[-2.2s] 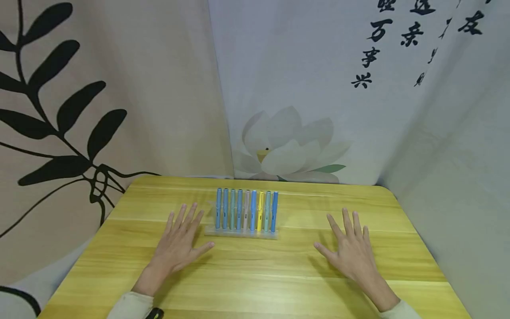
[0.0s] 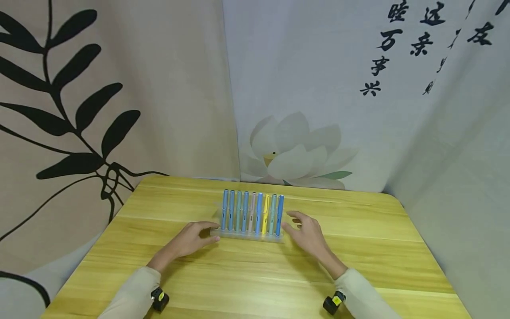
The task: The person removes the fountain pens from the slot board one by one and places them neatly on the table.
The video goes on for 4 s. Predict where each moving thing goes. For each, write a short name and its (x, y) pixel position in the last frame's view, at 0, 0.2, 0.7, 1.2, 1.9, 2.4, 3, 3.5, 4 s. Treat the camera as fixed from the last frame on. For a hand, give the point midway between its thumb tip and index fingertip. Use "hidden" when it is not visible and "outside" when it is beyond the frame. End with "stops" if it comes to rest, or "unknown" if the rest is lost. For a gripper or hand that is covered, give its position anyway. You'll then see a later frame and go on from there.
dark blue fountain pen: (280, 215) (280, 215) (280, 216) (280, 216) (282, 211) (292, 212) (303, 218) (309, 224) (314, 232)
right hand: (280, 217) (278, 218) (275, 219) (274, 218) (277, 212) (286, 213) (296, 218) (304, 224) (309, 230)

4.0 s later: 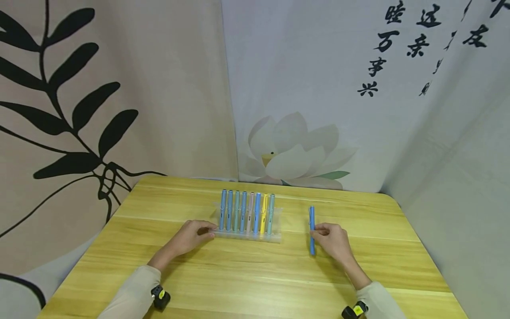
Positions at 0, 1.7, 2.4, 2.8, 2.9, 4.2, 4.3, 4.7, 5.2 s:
right hand: (307, 230) (307, 239) (299, 228) (284, 223) (281, 222) (265, 220) (265, 220) (265, 218) (268, 215)

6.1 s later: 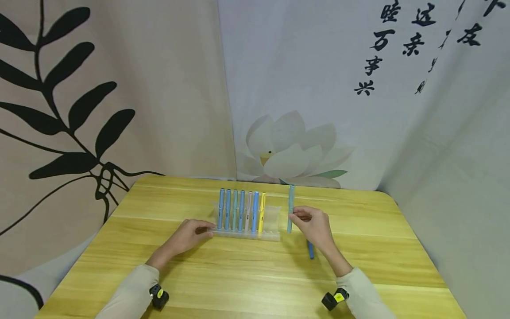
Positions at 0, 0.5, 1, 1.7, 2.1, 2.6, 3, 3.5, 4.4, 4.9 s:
pale teal fountain pen: (291, 208) (304, 212) (314, 218) (319, 228) (318, 233) (318, 235) stops
right hand: (285, 213) (298, 216) (308, 221) (314, 230) (313, 234) (313, 236) (312, 236) (312, 237) (291, 221) (272, 219)

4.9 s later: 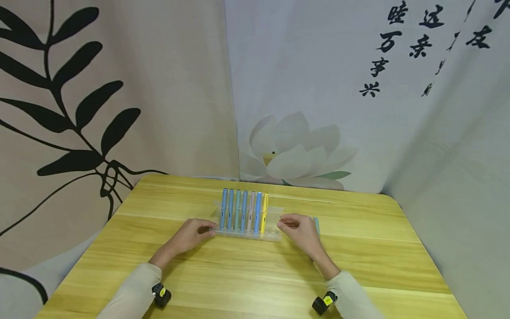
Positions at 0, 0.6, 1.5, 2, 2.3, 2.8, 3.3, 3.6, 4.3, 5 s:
yellow fountain pen: (265, 214) (265, 214) (264, 213) (266, 211) (268, 211) (282, 212) (294, 211) (301, 215) (318, 219) (329, 233)
right hand: (274, 220) (260, 218) (258, 220) (260, 216) (263, 215) (275, 216) (288, 216) (296, 219) (312, 223) (323, 234)

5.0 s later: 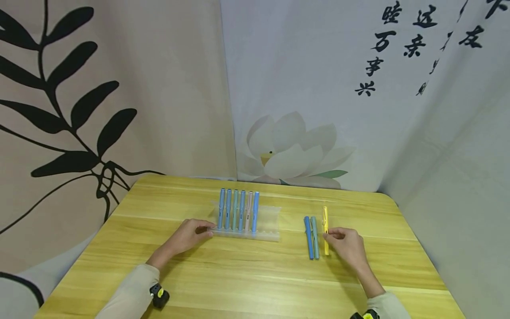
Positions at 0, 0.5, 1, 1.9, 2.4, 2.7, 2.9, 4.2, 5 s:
right hand: (320, 233) (321, 238) (320, 239) (318, 232) (296, 219) (285, 216) (276, 215) (249, 218) (249, 215)

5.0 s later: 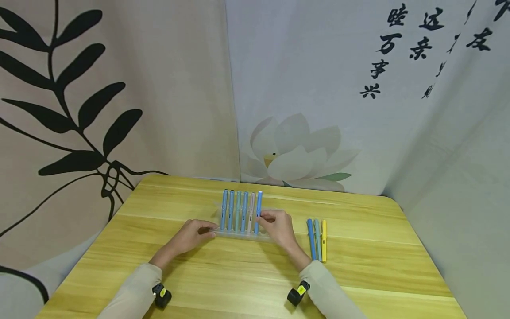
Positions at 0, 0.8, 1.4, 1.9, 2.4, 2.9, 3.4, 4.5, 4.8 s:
light blue fountain pen: (258, 212) (267, 209) (282, 209) (292, 213) (309, 216) (322, 222) (332, 231) (335, 241) (334, 242)
right hand: (252, 217) (261, 212) (275, 213) (286, 216) (303, 219) (316, 224) (326, 233) (330, 243) (329, 243)

